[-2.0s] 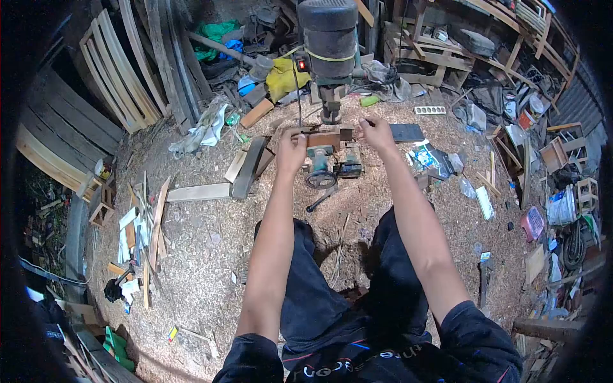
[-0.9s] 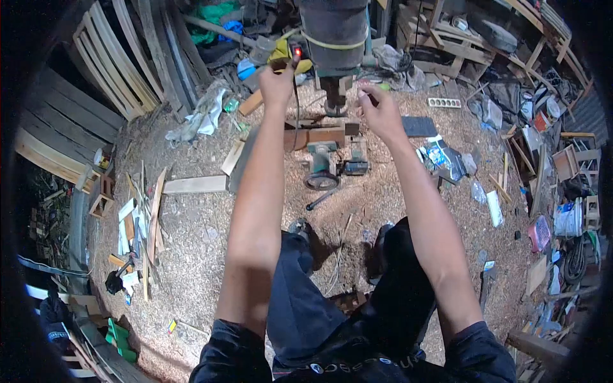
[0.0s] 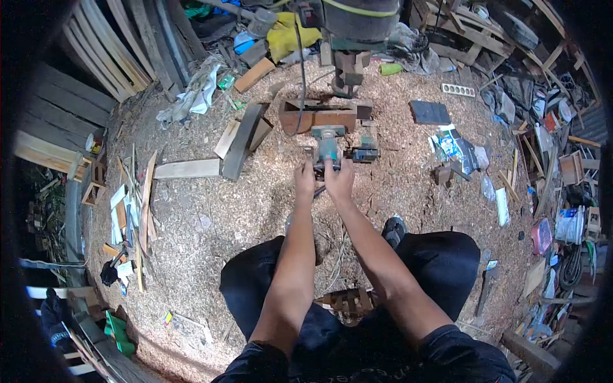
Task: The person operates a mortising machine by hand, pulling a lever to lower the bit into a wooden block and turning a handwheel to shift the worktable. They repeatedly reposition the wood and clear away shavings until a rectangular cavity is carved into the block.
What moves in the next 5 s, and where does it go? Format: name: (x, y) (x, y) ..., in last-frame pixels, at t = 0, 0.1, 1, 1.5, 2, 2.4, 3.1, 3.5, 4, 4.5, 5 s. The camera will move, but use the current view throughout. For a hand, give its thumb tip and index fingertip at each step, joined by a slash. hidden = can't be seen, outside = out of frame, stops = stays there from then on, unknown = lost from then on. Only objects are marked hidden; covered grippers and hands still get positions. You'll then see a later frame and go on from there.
hollowed wooden block: (318, 116) (318, 116) (318, 116) (318, 116) (318, 116) (318, 116) (318, 116) (318, 116) (323, 116) (356, 113) (363, 117)
left hand: (307, 158)/(314, 166) (306, 160)/(310, 166) (315, 155)/(317, 157) (297, 158)/(309, 156) (291, 153)/(313, 145) (286, 158)/(302, 151) (298, 162)/(310, 161) (310, 161)/(315, 157) (297, 114)/(278, 118) (321, 115)/(315, 117) (331, 118)/(322, 125)
right hand: (326, 158)/(335, 159) (332, 156)/(335, 162) (338, 159)/(337, 163) (347, 168)/(342, 175) (347, 186)/(353, 178) (341, 199)/(359, 178) (337, 191)/(347, 164) (342, 199)/(349, 166) (354, 112)/(361, 113) (386, 102)/(389, 119) (393, 108)/(392, 121)

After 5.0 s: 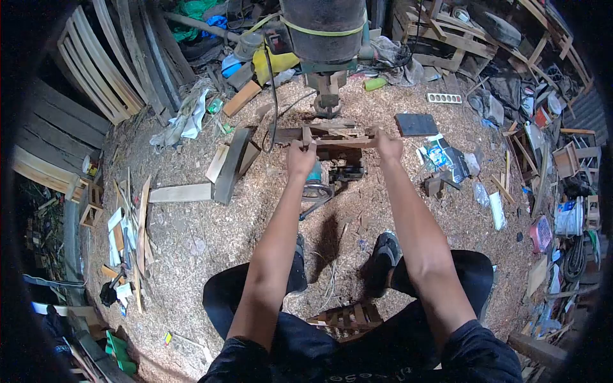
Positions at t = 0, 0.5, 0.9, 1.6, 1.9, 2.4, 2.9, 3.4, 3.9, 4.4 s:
hollowed wooden block: (341, 138) (346, 143) (352, 134) (361, 143) (358, 192) (348, 180) (336, 172) (335, 180) (330, 163) (329, 160)
left hand: (312, 140)/(304, 147) (315, 151)/(303, 152) (281, 171)/(260, 127) (268, 197)/(222, 149) (272, 188)/(275, 172) (269, 171)/(290, 176) (246, 176)/(265, 167) (261, 190)/(261, 176) (289, 188)/(256, 147) (293, 183)/(254, 148)
right hand: (374, 125)/(374, 138) (397, 140)/(398, 136) (416, 166)/(431, 142) (433, 175)/(452, 149) (435, 182)/(440, 156) (415, 164)/(425, 145) (407, 161)/(411, 148) (410, 168)/(413, 154) (406, 157)/(407, 148) (403, 154)/(406, 136)

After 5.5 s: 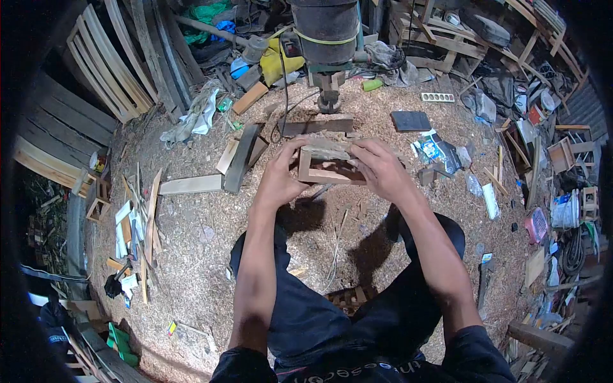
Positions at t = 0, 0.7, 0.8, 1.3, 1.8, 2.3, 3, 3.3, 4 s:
hollowed wooden block: (340, 163) (335, 151) (332, 147) (338, 150) (328, 141) (356, 135) (364, 151) (352, 153) (361, 157)
left hand: (319, 179)/(308, 142) (304, 172)/(282, 136) (303, 168)/(277, 135) (304, 173)/(281, 134) (297, 159)/(270, 135) (309, 155)/(289, 127) (316, 201)/(310, 195) (323, 199)/(316, 193) (324, 191)/(322, 182)
right hand: (358, 165)/(353, 151) (371, 170)/(392, 112) (365, 177)/(392, 111) (372, 171)/(388, 119) (369, 155)/(395, 114) (384, 147)/(409, 114) (380, 164)/(409, 147) (362, 174)/(388, 173) (362, 177)/(383, 181)

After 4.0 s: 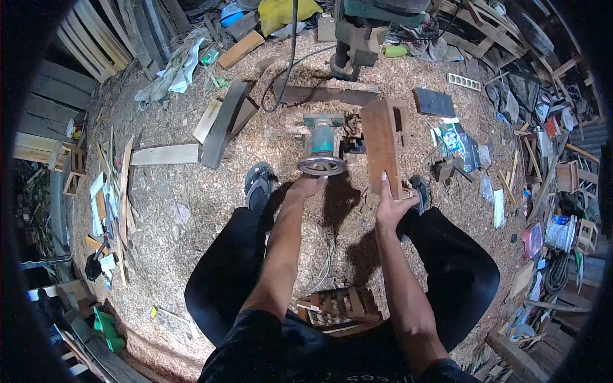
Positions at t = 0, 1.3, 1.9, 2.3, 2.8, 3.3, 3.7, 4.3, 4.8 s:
hollowed wooden block: (386, 148) (432, 148) (404, 113) (392, 108) (386, 105) (388, 106) (388, 106) stops
metal lever with black ball knob: (317, 179) (356, 188) stops
left hand: (326, 178)/(324, 165) (363, 190)/(353, 188) (333, 156)/(331, 156) (357, 112)/(340, 88) (351, 109)/(346, 94) (353, 106)/(347, 101) (353, 109)/(346, 99) (353, 109)/(347, 101) (347, 114)/(335, 106)
right hand: (383, 178)/(408, 184) (428, 179)/(456, 186) (422, 135)/(451, 116) (412, 120)/(429, 97) (406, 116)/(423, 94) (408, 115)/(423, 94) (406, 116)/(423, 96) (406, 116)/(423, 97) (403, 114)/(418, 97)

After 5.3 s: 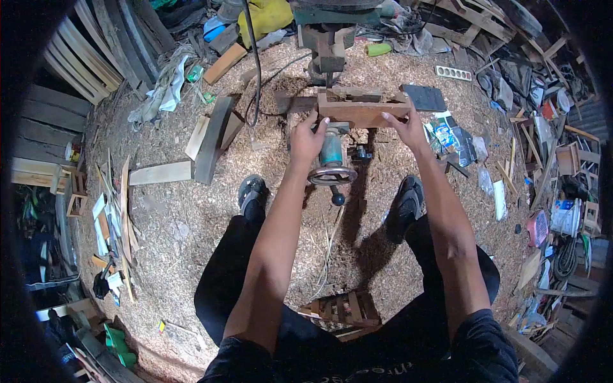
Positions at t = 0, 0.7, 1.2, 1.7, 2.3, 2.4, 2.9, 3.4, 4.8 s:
hollowed wooden block: (363, 109) (366, 109) (349, 109) (383, 115) (352, 108) (341, 108) (385, 110) (347, 109) (366, 111)
left hand: (328, 121)/(315, 112) (311, 148)/(311, 142) (309, 119)/(300, 107) (306, 124)/(310, 122) (324, 142)/(314, 125) (323, 143)/(313, 125) (320, 144)/(313, 125) (315, 129)/(296, 112) (317, 145)/(311, 134)
right hand: (384, 114)/(400, 94) (388, 116)/(403, 101) (371, 118)/(394, 91) (404, 129)/(427, 105) (375, 119)/(396, 93) (366, 118)/(388, 91) (405, 121)/(424, 95) (371, 120)/(392, 93) (389, 142)/(412, 133)

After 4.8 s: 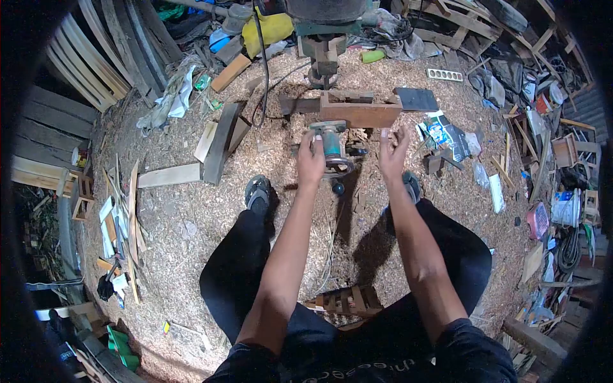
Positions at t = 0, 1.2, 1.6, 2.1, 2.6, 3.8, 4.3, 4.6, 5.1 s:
metal handwheel: (333, 168) (329, 167) (328, 169) (330, 169) (337, 167) (326, 161) (335, 160) (320, 161) (335, 162)
left hand: (317, 139)/(312, 131) (305, 161)/(295, 161) (296, 165)/(288, 167) (309, 160)/(304, 156) (315, 140)/(307, 131) (299, 150)/(309, 155) (333, 131)/(326, 151) (294, 144)/(304, 159) (328, 142)/(326, 155)
right hand: (381, 134)/(402, 126) (368, 160)/(356, 149) (356, 159)/(356, 150) (378, 161)/(366, 153) (368, 152)/(353, 152) (314, 145)/(318, 144) (348, 146)/(341, 161) (317, 141)/(321, 151) (347, 146)/(341, 159)

